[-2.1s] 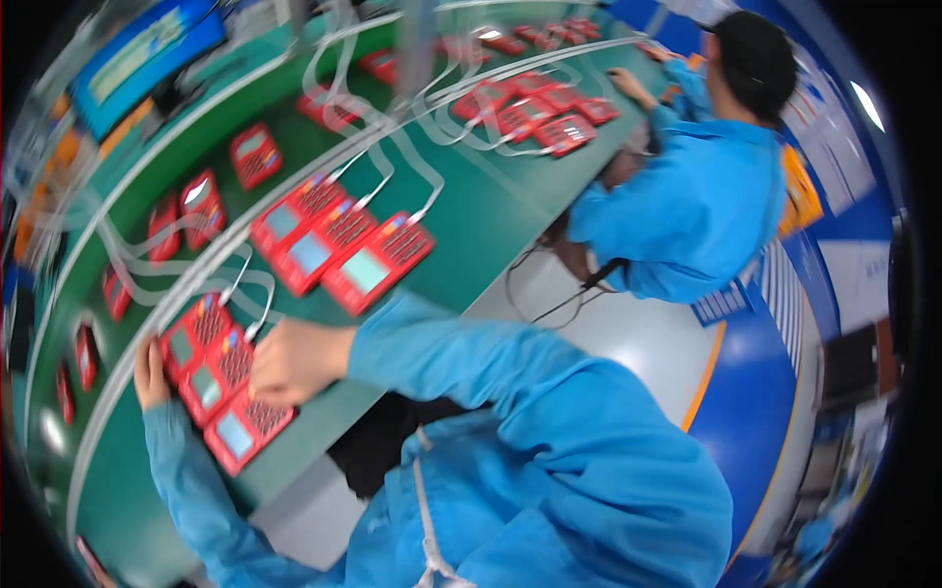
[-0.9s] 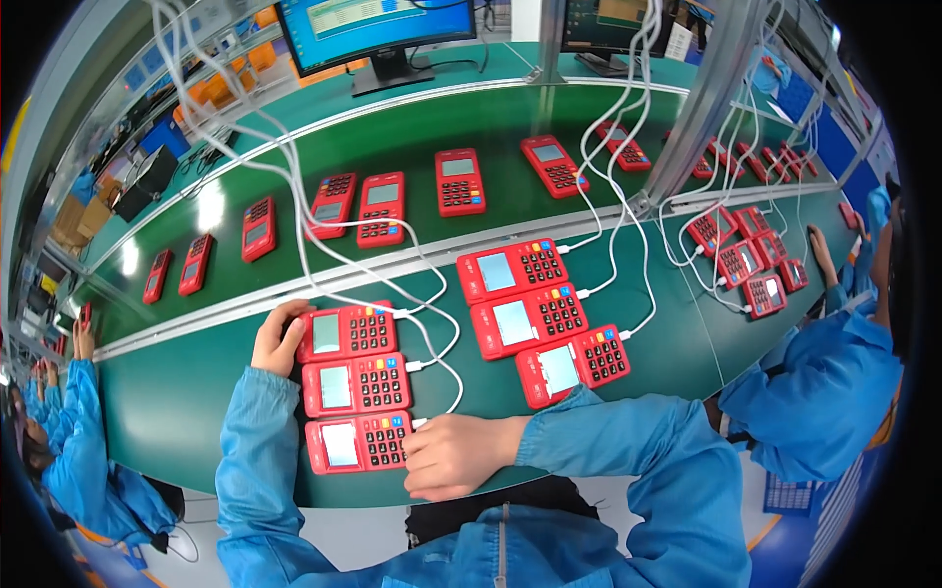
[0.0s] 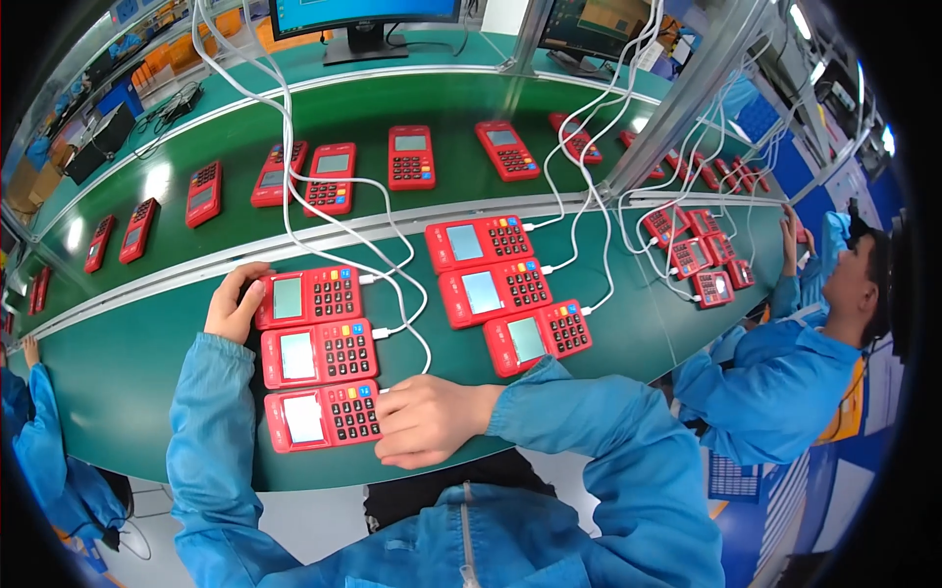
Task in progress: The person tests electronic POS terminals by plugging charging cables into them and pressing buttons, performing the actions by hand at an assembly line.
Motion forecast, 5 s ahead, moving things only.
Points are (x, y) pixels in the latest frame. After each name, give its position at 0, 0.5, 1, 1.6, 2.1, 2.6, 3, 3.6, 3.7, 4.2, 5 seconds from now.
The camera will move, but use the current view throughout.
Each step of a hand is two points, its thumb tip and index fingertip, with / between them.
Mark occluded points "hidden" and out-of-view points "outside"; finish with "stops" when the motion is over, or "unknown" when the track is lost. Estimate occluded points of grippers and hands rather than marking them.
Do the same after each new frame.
red POS terminal: (411, 157) (411, 157) (398, 153) (430, 139) (463, 140) (456, 159) (591, 263) (635, 289) (636, 286) stops
red POS terminal: (506, 150) (506, 150) (506, 150) (506, 150) (459, 147) (437, 164) (551, 264) hidden hidden hidden hidden
red POS terminal: (330, 179) (330, 179) (330, 179) (330, 179) (330, 179) (330, 179) (330, 179) (248, 181) (239, 186) (181, 279) (158, 350)
left hand: (259, 284)/(264, 267) (266, 278)/(271, 263) (263, 271)/(271, 258) (255, 268)/(264, 258) (240, 267)/(249, 253) (230, 259)/(243, 248) (224, 255)/(231, 240) (263, 204)/(230, 201) (260, 201)/(229, 197) (180, 310)/(163, 296) (144, 360)/(119, 343)
right hand: (388, 456)/(392, 449) (449, 312)/(441, 315) (360, 181)/(403, 150) (412, 156)/(432, 117) (458, 157)/(482, 126) (462, 188)/(479, 153) (586, 302)/(625, 247) (625, 312)/(670, 284) (623, 309)/(669, 283) (632, 316)/(672, 294) (626, 308)/(659, 287)

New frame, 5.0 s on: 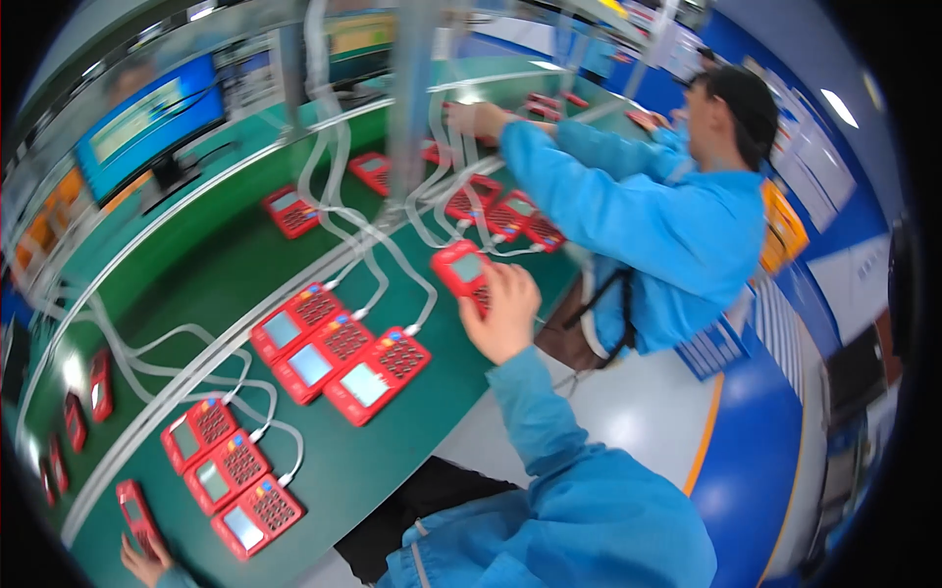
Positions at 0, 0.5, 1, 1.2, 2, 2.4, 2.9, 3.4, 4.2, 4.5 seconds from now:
red POS terminal: (258, 516) (258, 516) (258, 516) (258, 516) (258, 516) (258, 516) (258, 516) (264, 506) (216, 534) (119, 388)
white charging cable: (258, 416) (258, 416) (258, 416) (258, 416) (258, 416) (258, 416) (258, 416) (283, 402) (236, 371) (221, 334)
left hand: (138, 533)/(114, 527) (147, 421)/(141, 412) (193, 443)/(186, 418) (213, 463)/(197, 426) (239, 485)/(208, 443) (267, 505)/(225, 469) (298, 534)/(245, 489) (297, 539)/(266, 516) (250, 574)/(210, 502) (129, 377)/(108, 384)
right hand: (468, 301)/(487, 266) (479, 300)/(492, 265) (452, 354)/(440, 329) (415, 386)/(397, 355) (359, 373)/(351, 333) (329, 342)/(323, 306) (319, 339)/(324, 296) (315, 473)/(283, 447) (298, 442)/(294, 435) (274, 433)/(273, 425)

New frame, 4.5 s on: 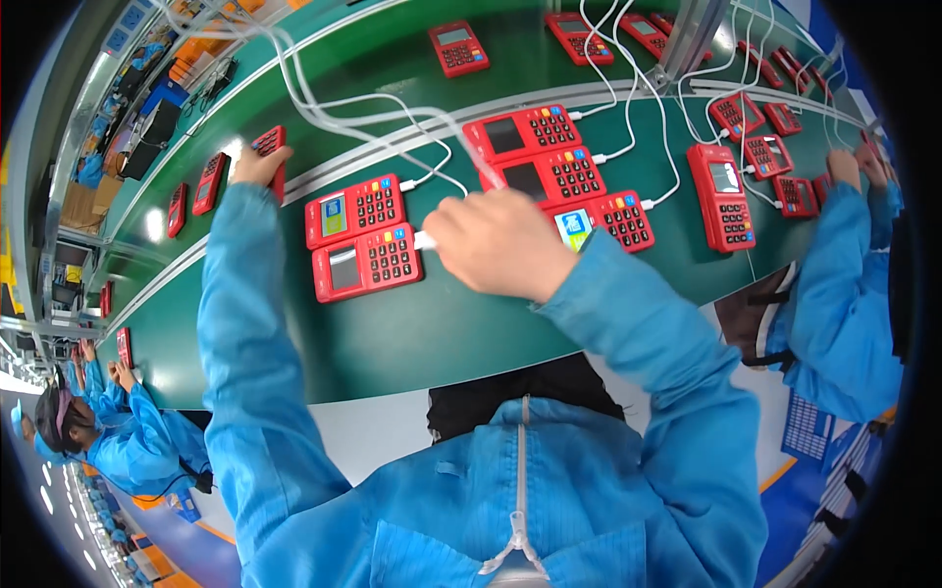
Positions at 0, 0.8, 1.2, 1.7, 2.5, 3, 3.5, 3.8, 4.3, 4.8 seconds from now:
red POS terminal: (367, 263) (370, 304) (293, 127) (267, 154) stops
red POS terminal: (269, 159) (262, 179) stops
red POS terminal: (242, 287) (242, 287) (242, 287) (242, 287) (364, 273) (367, 282) (371, 278) stops
red POS terminal: (459, 49) (459, 49) (459, 49) (459, 49) (459, 49) (459, 49) (459, 49) (459, 49) (384, 78) (291, 245)
white charging cable: (397, 151) (395, 155) (376, 147) (402, 161) (422, 148) (428, 143) (419, 142) (422, 124) (413, 145) (430, 146)
white charging cable: (427, 115) (382, 188) (350, 179) (367, 193) (387, 178) (395, 174) (384, 170) (384, 158) (410, 161) (460, 171)
left hand: (285, 149)/(258, 154) (377, 334)/(388, 269) (320, 119)/(281, 114) (231, 258)/(251, 225) (370, 299)/(361, 238) (367, 308)/(361, 248) (377, 311)/(369, 243) (347, 181)/(346, 153) (372, 81)/(387, 64) (221, 217)/(256, 181)
right hand: (445, 243)/(449, 234) (443, 282)/(435, 271) (409, 265)/(398, 251) (436, 293)/(438, 287) (423, 270)/(423, 260) (431, 266)/(427, 259) (425, 260)/(420, 250) (427, 246)/(424, 229) (425, 279)/(409, 257) (405, 276)/(422, 263)

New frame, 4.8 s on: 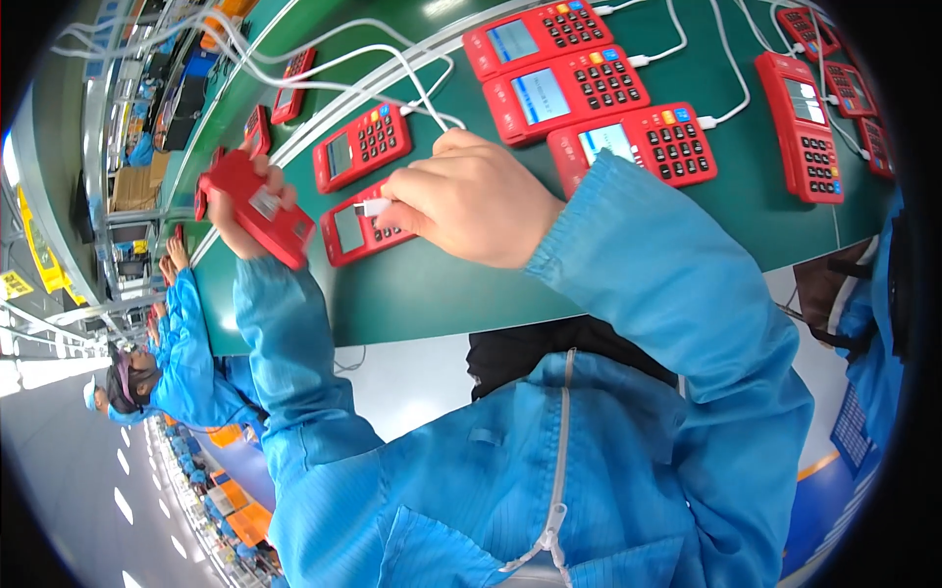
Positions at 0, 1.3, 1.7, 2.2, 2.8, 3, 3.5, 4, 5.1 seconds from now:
red POS terminal: (362, 147) (362, 147) (362, 147) (356, 148) (241, 181) (302, 80) (261, 117) stops
red POS terminal: (258, 209) (385, 279) (398, 283) stops
red POS terminal: outside outside outside outside outside outside outside (306, 153) (337, 159)
white charging cable: (368, 22) (368, 22) (368, 22) (372, 33) (320, 78) (325, 77) (339, 51) (343, 48) (315, 45)
white charging cable: (375, 96) (374, 133) (400, 75) stops
left hand: (214, 188)/(250, 141) (415, 303)/(403, 224) (411, 308)/(409, 242) (371, 178)/(364, 117) (242, 158)/(259, 150) (327, 68)/(305, 72) (404, 8)/outside (329, 175)/(313, 120) (348, 177)/(329, 132)
right hand: (387, 221)/(411, 202) (438, 249)/(450, 236) (403, 210)/(365, 181) (405, 124)/(410, 119) (380, 157)/(385, 152) (391, 156)/(396, 153) (385, 160)/(393, 155) (369, 142)/(386, 139) (576, 148)/(552, 116)

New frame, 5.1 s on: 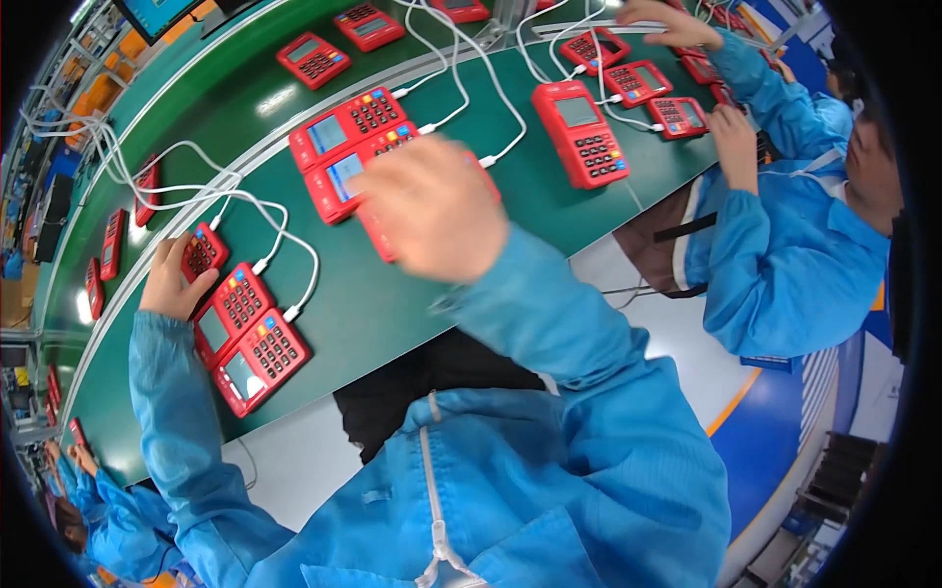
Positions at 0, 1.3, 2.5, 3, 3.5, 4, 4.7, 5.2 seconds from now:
red POS terminal: (361, 171) (361, 171) (361, 171) (361, 171) (361, 171) (376, 160) (137, 238) (137, 193)
red POS terminal: (419, 213) (136, 186) (152, 196) stops
red POS terminal: (196, 259) (185, 275) stops
red POS terminal: (312, 60) (312, 60) (329, 96) (387, 177) (412, 214) (405, 234) stops
white charging cable: (493, 76) (431, 88) (485, 65) (487, 45) (442, 51) (475, 60) stops
white charging cable: (455, 66) (455, 66) (455, 66) (455, 66) (455, 66) (461, 49) (441, 24) (399, 47)
left hand: (207, 277)/(187, 234) (149, 185)/(127, 174) (333, 133)/(340, 64) (389, 214)/(410, 137) (428, 246)/(416, 181) (420, 195)/(402, 114) (165, 219)/(151, 207) (115, 149)/(96, 169)
right hand: (379, 208)/(356, 187) (409, 241)/(408, 229) (445, 201)/(458, 192) (462, 168)/(478, 166) (470, 167)/(465, 155) (448, 123)/(440, 113) (462, 133)/(451, 120) (430, 184)/(412, 173)

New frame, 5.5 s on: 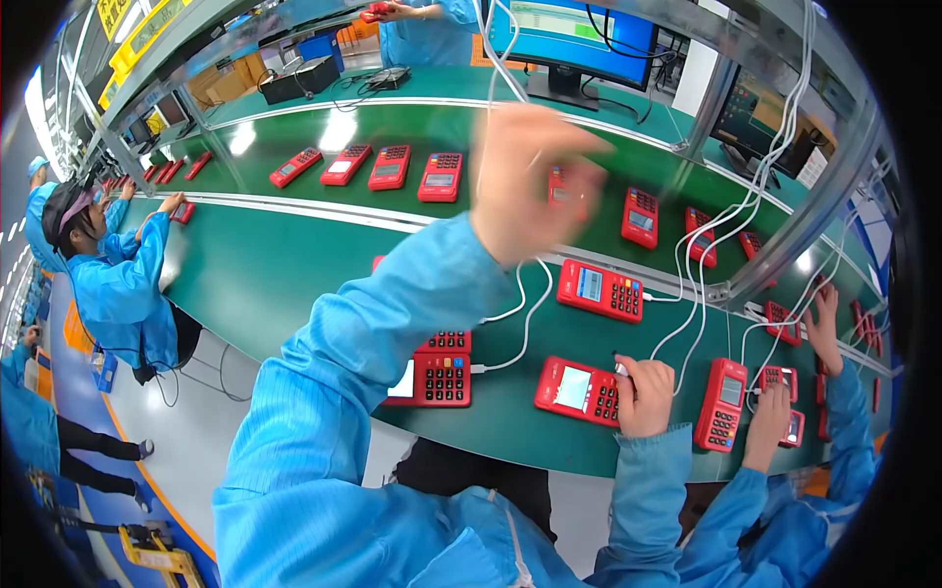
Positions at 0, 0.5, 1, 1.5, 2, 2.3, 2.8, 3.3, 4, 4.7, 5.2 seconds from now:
red POS terminal: (601, 290) (601, 290) (601, 290) (601, 290) (601, 290) (601, 290) (599, 280) (529, 298) (434, 169) (441, 176) (441, 176)
red POS terminal: (723, 404) (718, 414) (728, 407) (578, 306) (581, 320) (577, 326) stops
red POS terminal: hidden hidden (719, 398) (719, 398) (719, 398) (719, 398) (719, 398) (719, 398) (719, 398) (716, 401) (740, 422)
white charging cable: (689, 287) (691, 270) (670, 267) (692, 304) stops
white charging cable: (677, 257) (677, 257) (677, 257) (677, 257) (677, 257) (677, 257) (679, 250) (637, 233) (657, 241) (652, 247) (653, 248)
left hand: (580, 184)/(593, 167) (698, 428)/(727, 416) (682, 415)/(726, 369) (567, 332)/(608, 280) (572, 350)/(611, 299) (577, 361)/(607, 306) (582, 291)/(603, 254) (493, 322)/(522, 260) (436, 169)/(407, 149) (701, 419)/(716, 420) (710, 442)/(750, 407)
right hand: (624, 378)/(620, 361) (788, 389)/(785, 355) (671, 319)/(650, 296) (636, 340)/(632, 341) (636, 338)/(636, 346) (633, 336)/(633, 344) (643, 303)/(639, 284) (629, 301)/(626, 291) (619, 297)/(618, 286) (610, 310)/(610, 298) (609, 303)/(610, 291)

